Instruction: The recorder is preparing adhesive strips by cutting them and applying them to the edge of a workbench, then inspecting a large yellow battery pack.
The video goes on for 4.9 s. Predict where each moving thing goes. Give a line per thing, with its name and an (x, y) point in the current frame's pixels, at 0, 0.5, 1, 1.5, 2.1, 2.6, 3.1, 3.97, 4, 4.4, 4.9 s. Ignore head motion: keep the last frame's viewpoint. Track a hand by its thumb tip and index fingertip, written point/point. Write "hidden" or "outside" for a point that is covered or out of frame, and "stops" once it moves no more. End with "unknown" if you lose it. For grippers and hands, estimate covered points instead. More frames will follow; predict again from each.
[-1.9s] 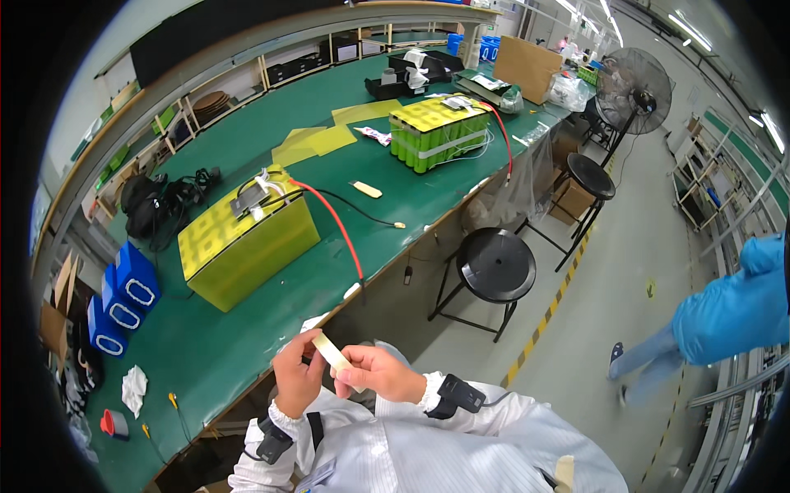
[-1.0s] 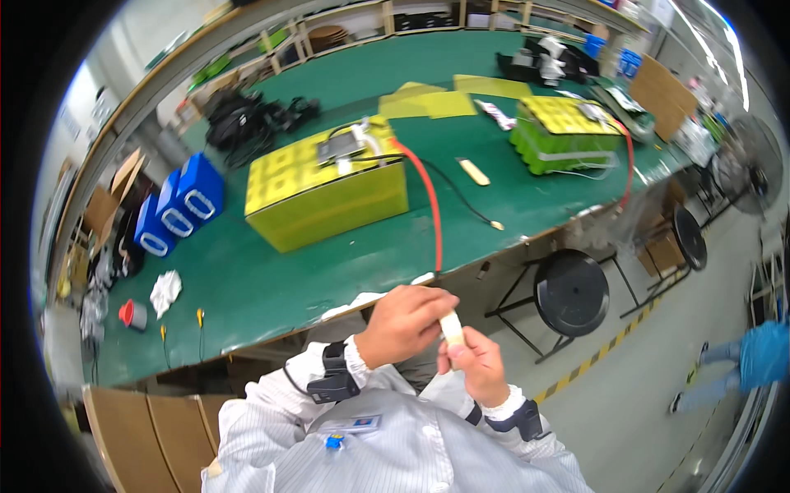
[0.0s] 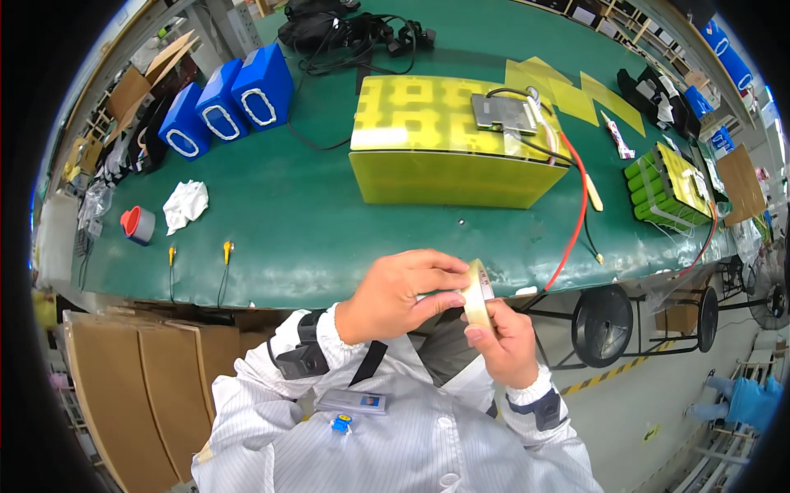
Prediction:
roll of clear filament tape: (479, 297) (454, 296) (460, 293) (465, 290) (478, 298) (479, 298) (479, 300) (486, 299) stops
left hand: (458, 303)/(465, 282) (430, 298)/(437, 286) (431, 295)/(443, 284) (434, 300)/(444, 287) (452, 296)/(460, 285) (451, 295)/(462, 281) (449, 301)/(461, 284) (451, 292)/(453, 289) (451, 292)/(453, 289) (443, 297)/(456, 286) (441, 298)/(455, 286)
right hand: (462, 331)/(470, 318) (441, 328)/(450, 318) (449, 322)/(454, 320) (459, 316)/(456, 315) (472, 309)/(461, 309) (479, 321)/(468, 317) (465, 330)/(469, 316) (456, 336)/(474, 317) (456, 336)/(474, 317) (465, 341)/(478, 323) (458, 329)/(476, 316)

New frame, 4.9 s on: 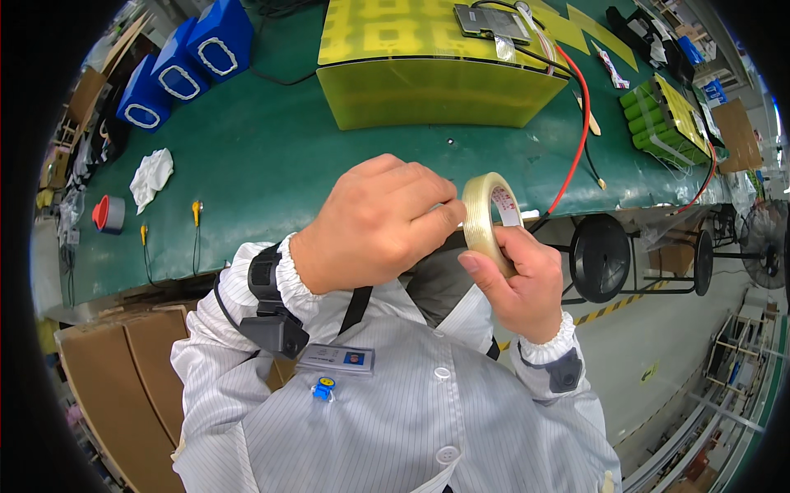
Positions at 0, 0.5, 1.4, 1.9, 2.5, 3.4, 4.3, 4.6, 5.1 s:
roll of clear filament tape: (491, 222) (488, 227) (487, 244) (492, 233) (502, 202) (485, 247) (479, 276) (491, 264) (525, 293)
left hand: (436, 225)/(453, 209) (445, 237)/(450, 224) (449, 234)/(453, 226) (461, 247)/(464, 219) (485, 239)/(475, 187) (447, 253)/(458, 240) (447, 272)/(451, 260) (458, 267)/(462, 242) (494, 210)/(490, 200)
right hand: (459, 261)/(478, 244) (459, 272)/(473, 254) (479, 266)/(481, 252) (541, 227)/(542, 204) (467, 254)/(481, 229) (467, 303)/(473, 275) (475, 322)/(479, 294) (480, 312)/(489, 282) (515, 301)/(532, 282)

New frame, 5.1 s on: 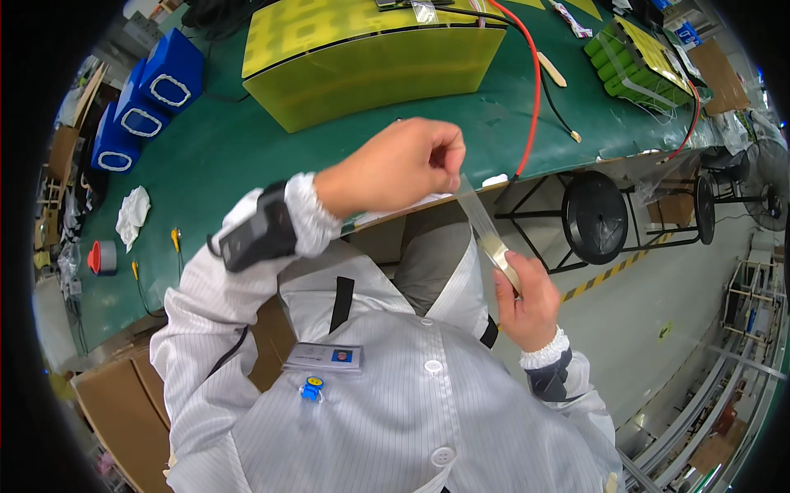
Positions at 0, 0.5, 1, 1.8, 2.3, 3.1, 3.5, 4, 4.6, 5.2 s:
roll of clear filament tape: (504, 264) (515, 260) (510, 250) (511, 247) (502, 251) (489, 258) (480, 264) (492, 261) (501, 265) (501, 262)
small knife with cream handle: (551, 69) (551, 69) (551, 69) (551, 69) (551, 69) (551, 69) (551, 69) (575, 68) (516, 218) (498, 210)
strip of clear tape: (475, 212) (494, 203) (486, 199) (487, 205) (485, 201) (481, 196) (476, 198) (477, 191) stops
left hand: (451, 181)/(443, 171) (475, 168)/(470, 154) (467, 161)/(468, 145) (474, 161)/(459, 144) (494, 194)/(486, 189) (474, 230)/(488, 240) (481, 253)/(491, 264) (496, 250)/(505, 269) (509, 252)/(509, 278) (508, 253)/(510, 275)
right hand: (495, 275)/(508, 251) (509, 263)/(515, 238) (500, 253)/(507, 231) (503, 260)/(509, 234) unknown

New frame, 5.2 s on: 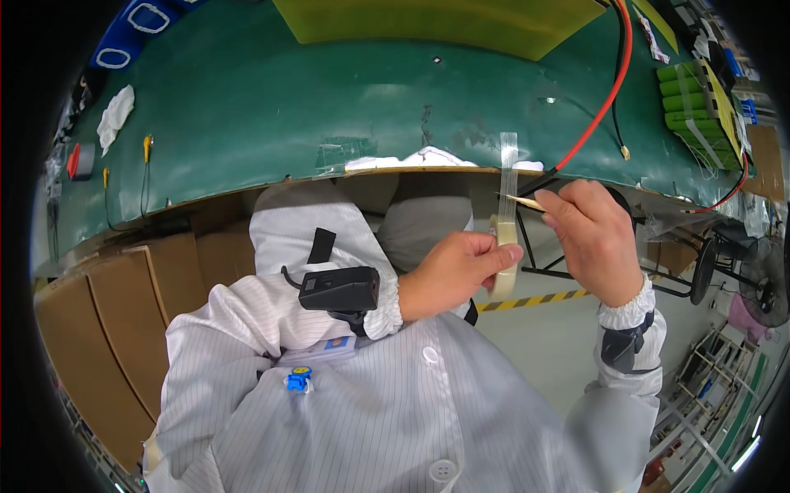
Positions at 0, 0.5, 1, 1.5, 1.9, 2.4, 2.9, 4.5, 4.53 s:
roll of clear filament tape: (504, 258) (504, 258) (505, 261) (501, 266) (494, 283) (444, 253) (429, 258) (457, 267) (461, 267)
small knife with cream handle: (526, 202) (525, 205) (523, 204) (509, 202) (535, 230) (541, 259) (492, 223) (519, 169) (530, 172)
left hand: (515, 251)/(508, 274) (517, 251)/(510, 275) (516, 251)/(510, 276) (513, 248)/(503, 279) (511, 279)/(499, 302) (453, 292)/(454, 288) (434, 306)/(417, 294) (478, 297)/(456, 295) (479, 295)/(458, 295)
right hand: (557, 220)/(549, 196) (563, 223)/(548, 196) (565, 225)/(547, 195) (547, 236)/(541, 213) (559, 249)/(560, 236) (545, 264)/(541, 244) (453, 228)/(459, 213) (510, 185)/(506, 170) (516, 183)/(515, 170)

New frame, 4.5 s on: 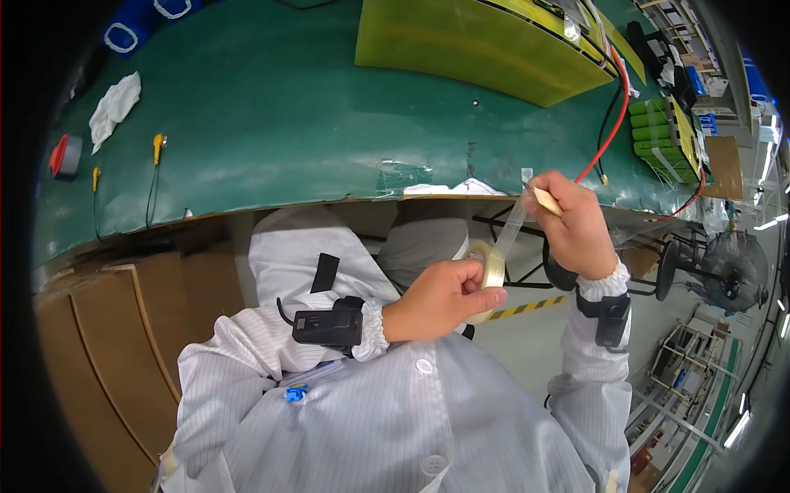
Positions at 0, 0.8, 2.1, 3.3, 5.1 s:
roll of clear filament tape: (485, 279) (537, 264) (543, 260) (539, 260) (540, 278)
small knife with cream handle: (547, 201) (571, 184) (555, 172) (580, 175) (559, 227)
strip of clear tape: (512, 226) (553, 213) (547, 209) stops
left hand: (504, 301)/(482, 304) (553, 292)/(545, 291) (557, 285)/(554, 282) (552, 282)/(546, 284) (552, 286)/(545, 295)
right hand: (532, 208)/(532, 198) (563, 191)/(565, 187) (547, 183)/(552, 179) (563, 184)/(578, 165) (579, 238)/(572, 221)

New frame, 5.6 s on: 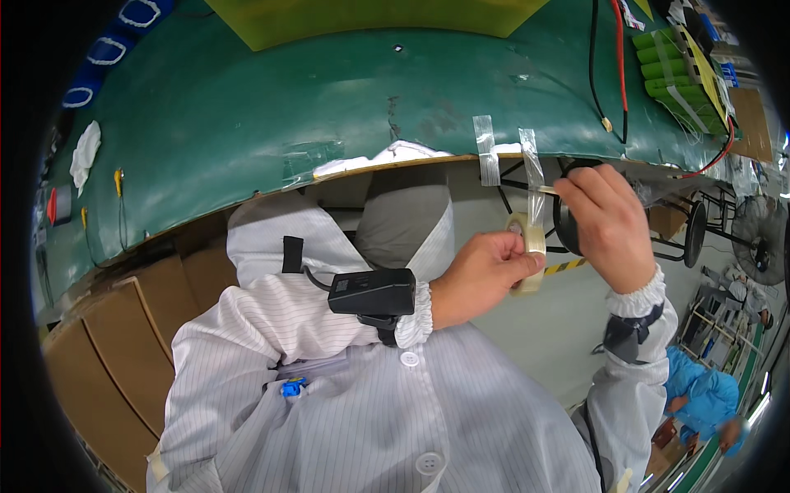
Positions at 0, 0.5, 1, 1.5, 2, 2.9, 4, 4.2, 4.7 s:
roll of clear filament tape: (528, 253) (531, 272) (533, 259) (550, 209) (551, 238) (550, 236) (548, 242) (550, 243) (544, 237)
small knife with cream handle: (546, 190) (624, 219) (591, 211) (576, 137) (576, 127) (590, 121) (571, 190) (571, 190) (554, 185)
strip of clear tape: hidden hidden (559, 231) (559, 165) (560, 174) (556, 170) (552, 161) stops
left hand: (540, 261)/(533, 272) (546, 297)/(535, 302) (547, 288)/(534, 291) (571, 234)/(557, 245) (577, 257)/(564, 270) (574, 254)/(566, 268) (563, 247)/(564, 267) (562, 249)/(564, 268) (559, 243)/(563, 264)
right hand: (574, 210)/(562, 183) (612, 225)/(613, 213) (565, 225)/(567, 222) (567, 147)/(566, 140) (564, 135)/(566, 131) (570, 128)/(586, 119) (590, 202)/(590, 186) (595, 203)/(589, 186) (582, 205)/(574, 182)

